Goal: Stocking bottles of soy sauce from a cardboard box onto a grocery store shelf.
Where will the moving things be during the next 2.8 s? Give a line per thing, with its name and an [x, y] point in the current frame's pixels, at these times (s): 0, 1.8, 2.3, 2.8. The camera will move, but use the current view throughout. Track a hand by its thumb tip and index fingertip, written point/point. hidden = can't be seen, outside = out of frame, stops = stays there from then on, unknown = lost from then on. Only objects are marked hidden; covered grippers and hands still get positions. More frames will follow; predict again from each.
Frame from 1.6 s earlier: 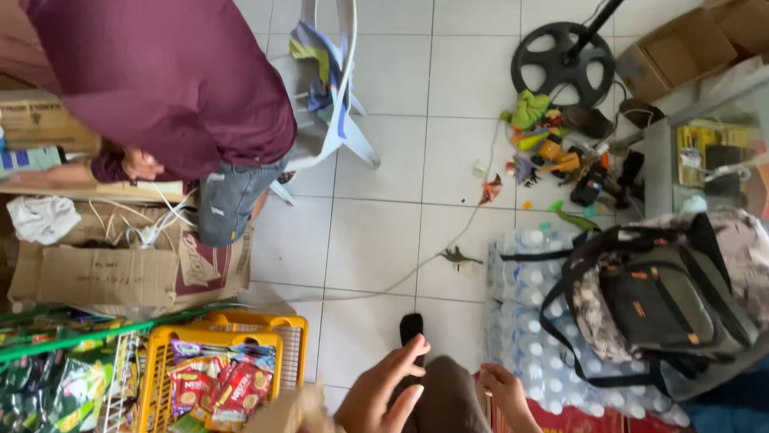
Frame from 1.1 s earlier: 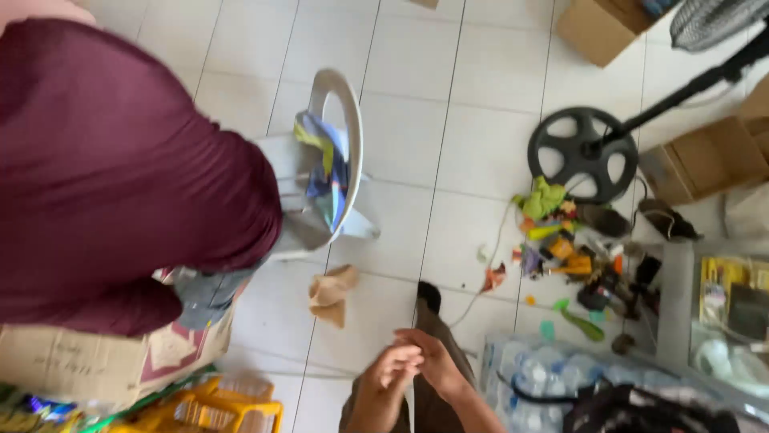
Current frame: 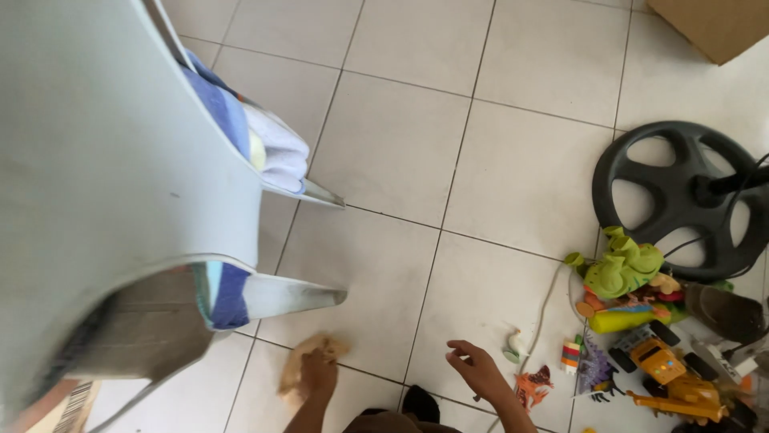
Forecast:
crumpled brown paper: [308, 363] hidden hidden outside

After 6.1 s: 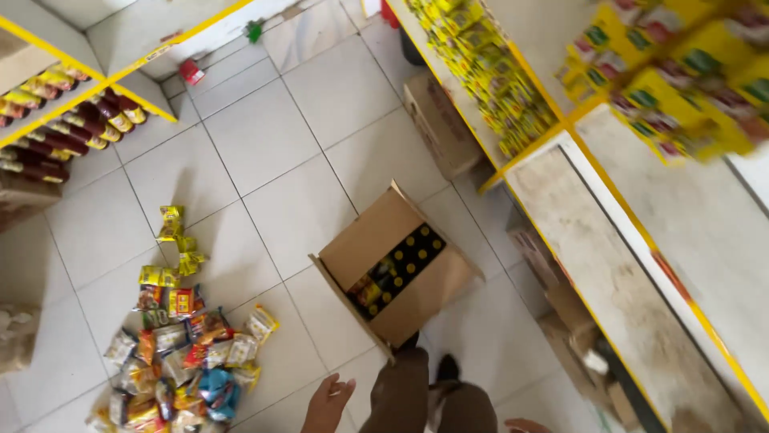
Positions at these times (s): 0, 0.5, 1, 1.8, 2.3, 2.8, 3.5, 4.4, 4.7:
cardboard box of soy sauce bottles: [395, 271] [405, 264] [387, 245] [272, 129] [240, 103] [244, 100] [254, 110] stops

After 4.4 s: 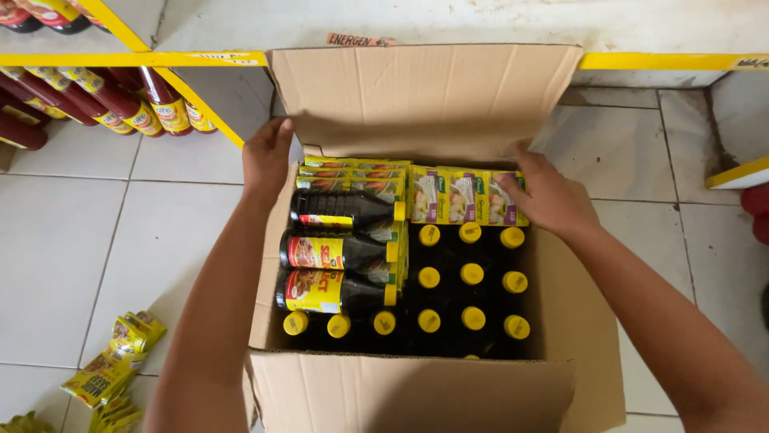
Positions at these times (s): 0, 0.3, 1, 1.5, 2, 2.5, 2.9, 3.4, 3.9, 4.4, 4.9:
cardboard box of soy sauce bottles: [415, 265] [409, 256] [437, 310] [438, 313] [442, 306] [520, 266] [557, 233] [565, 240] [566, 253] stops
yellow-capped soy sauce bottle: [334, 251] [334, 251] [334, 251] [334, 251] [334, 251] [334, 251] [334, 251] [334, 251] [334, 251] [334, 251] [529, 172]
left hand: [294, 128]/[289, 124] [295, 138]/[299, 147] [371, 152]/[360, 177] [291, 254]/[281, 242] unknown
right hand: [500, 179]/[516, 146] [510, 152]/[515, 148] [586, 209]/[585, 247] [600, 266]/[620, 243] [583, 317]/[590, 298] [664, 278]/[667, 270] [694, 200]/[695, 197] outside/[579, 346] outside/[544, 380] [489, 258]/[504, 243] [574, 205]/[573, 203]

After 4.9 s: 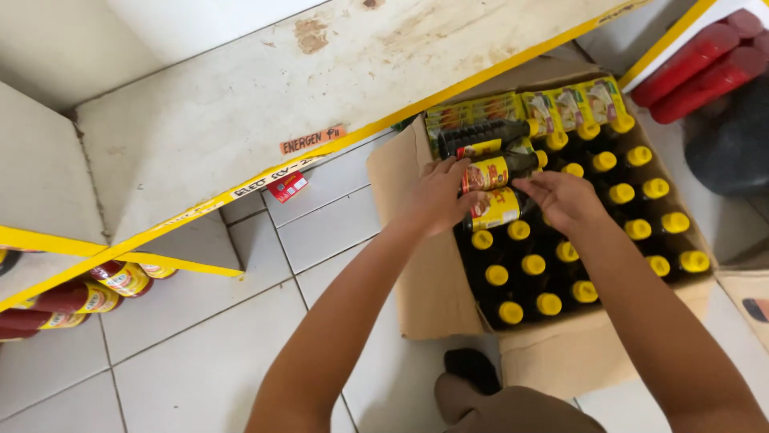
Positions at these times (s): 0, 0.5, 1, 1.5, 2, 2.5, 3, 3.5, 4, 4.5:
yellow-capped soy sauce bottle: [495, 171] [488, 173] [476, 176] [492, 167] [368, 99] [116, 95] [54, 65] [61, 86] stops
yellow-capped soy sauce bottle: [497, 207] [497, 207] [497, 207] [497, 207] [497, 207] [497, 207] [497, 207] [497, 207] [497, 207] [507, 224]
left hand: [477, 198]/[465, 160] [467, 192]/[466, 163] [461, 179]/[450, 169] [476, 193]/[464, 177] [351, 155]/[321, 104] [144, 140]/[82, 111] [97, 134]/[61, 103] [133, 122]/[76, 88] [470, 196]/[468, 178] [494, 224]/[484, 219]
right hand: [539, 176]/[538, 175] [522, 182]/[516, 174] [515, 191]/[514, 174] [490, 204]/[514, 169] [377, 154]/[380, 101] [155, 129]/[114, 68] [94, 106]/[45, 58] [175, 107]/[149, 64] [502, 193]/[497, 176] [515, 248]/[503, 244]

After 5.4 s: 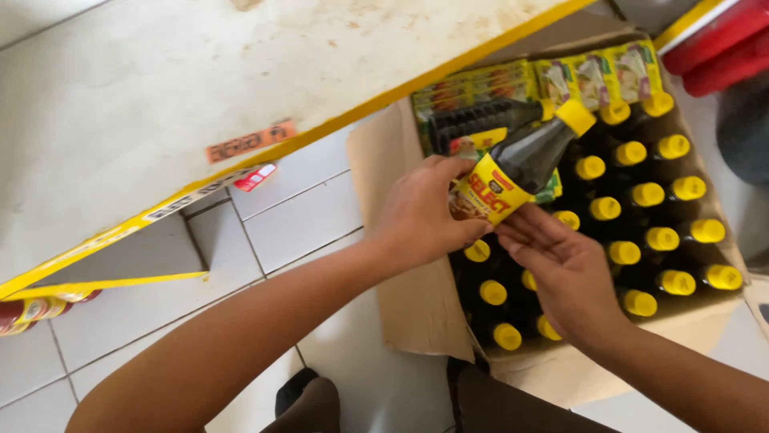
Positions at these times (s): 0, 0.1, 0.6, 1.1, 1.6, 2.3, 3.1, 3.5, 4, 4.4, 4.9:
yellow-capped soy sauce bottle: [514, 172] [495, 153] [23, 92] outside outside outside stops
yellow-capped soy sauce bottle: [481, 125] [481, 125] [481, 125] [481, 125] hidden hidden [505, 127] [504, 148] [493, 145] [505, 131] [116, 44]
left hand: [484, 227]/[469, 164] [470, 217]/[448, 146] [102, 171]/outside outside outside [164, 171]/[158, 125] [478, 154]/[493, 111] [500, 160]/[481, 149] [482, 186]/[472, 158] [463, 222]/[444, 142] [182, 162]/[59, 89]
right hand: [514, 247]/[509, 203] [505, 236]/[505, 184] [183, 169]/[131, 88] outside outside [245, 152]/[236, 108] [512, 193]/[505, 173] [511, 184]/[499, 172] [494, 192]/[489, 175] [494, 217]/[504, 159] [204, 145]/[162, 65]

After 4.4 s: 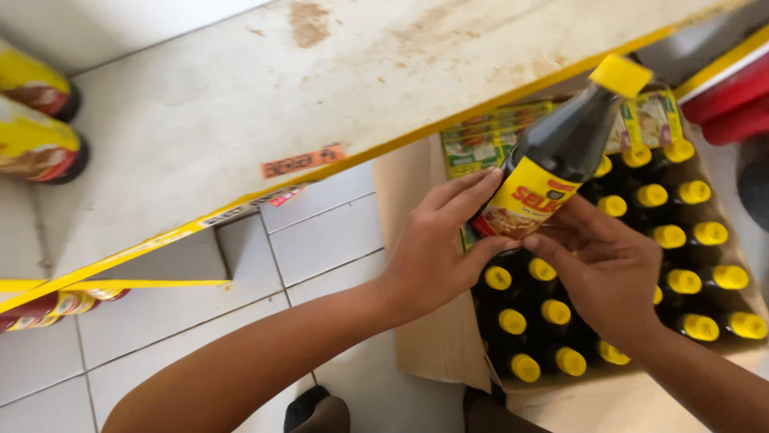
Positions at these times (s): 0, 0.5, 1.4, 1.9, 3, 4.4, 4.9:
yellow-capped soy sauce bottle: [550, 162] [250, 70] [47, 25] [46, 41] stops
yellow-capped soy sauce bottle: [496, 280] [496, 280] [496, 280] [496, 280] [493, 284] [358, 124] [165, 104]
left hand: [507, 242]/[493, 169] [265, 172]/[184, 105] [121, 119]/[50, 69] [132, 112]/[63, 66] [489, 296]/[498, 273] [397, 84]/[308, 93] [120, 20]/[64, 35]
right hand: [532, 240]/[543, 188] [285, 158]/[266, 90] [104, 80]/[59, 30] [146, 81]/[132, 29] [521, 295]/[508, 261] [367, 209]/[361, 121] [208, 159]/[189, 105]

